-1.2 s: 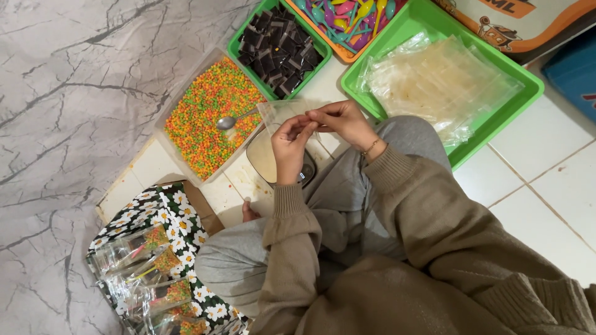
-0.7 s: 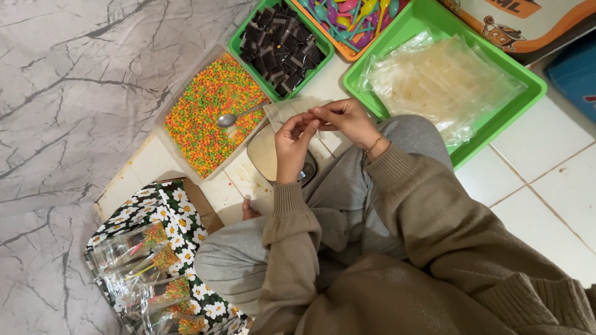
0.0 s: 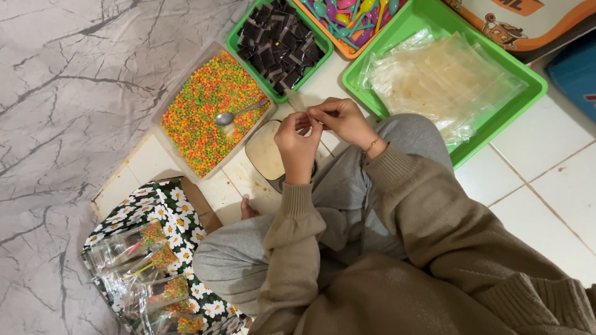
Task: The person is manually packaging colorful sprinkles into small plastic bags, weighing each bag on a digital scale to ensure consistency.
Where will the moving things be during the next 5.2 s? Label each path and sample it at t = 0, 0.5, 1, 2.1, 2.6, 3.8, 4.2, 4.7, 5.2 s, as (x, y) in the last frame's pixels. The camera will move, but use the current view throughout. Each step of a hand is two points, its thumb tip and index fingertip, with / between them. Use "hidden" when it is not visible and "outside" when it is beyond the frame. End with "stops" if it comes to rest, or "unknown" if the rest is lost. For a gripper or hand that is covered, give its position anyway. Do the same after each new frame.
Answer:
small clear plastic bag: (299, 102) (292, 108) (291, 108) (290, 111) (293, 115) (312, 116) (318, 124) (314, 133) (303, 119)
left hand: (313, 118)/(309, 116) (315, 123)/(310, 118) (314, 122)/(310, 118) (314, 123)/(308, 119) (310, 127)/(312, 123) (305, 129)/(308, 130) (334, 148)/(306, 101) (332, 154)/(319, 112) (325, 133)/(295, 100)
right hand: (311, 112)/(309, 111) (311, 112)/(306, 110) (311, 113)/(309, 111) (310, 113)/(309, 114) (309, 122)/(307, 116) (324, 121)/(320, 111) (329, 124)/(325, 116) (320, 135)/(330, 132) (348, 39)/(346, 29)

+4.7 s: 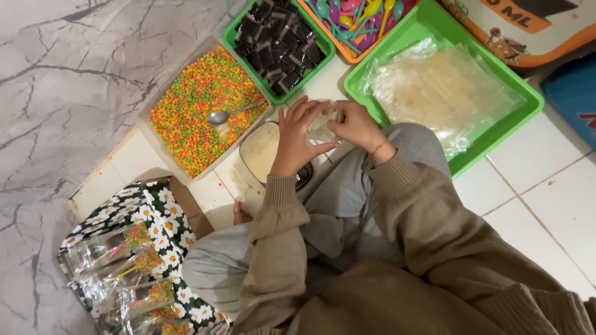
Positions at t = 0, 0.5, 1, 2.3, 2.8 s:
small clear plastic bag: (321, 124) (313, 107) (318, 102) (306, 99) (247, 136)
left hand: (338, 147)/(330, 101) (333, 124)/(307, 87) (334, 115)/(313, 88) (325, 108)/(294, 91) (266, 136)/(238, 127)
right hand: (327, 126)/(336, 124) (362, 28)/(361, 18) outside (308, 95)/(309, 91) (326, 85)/(322, 86)

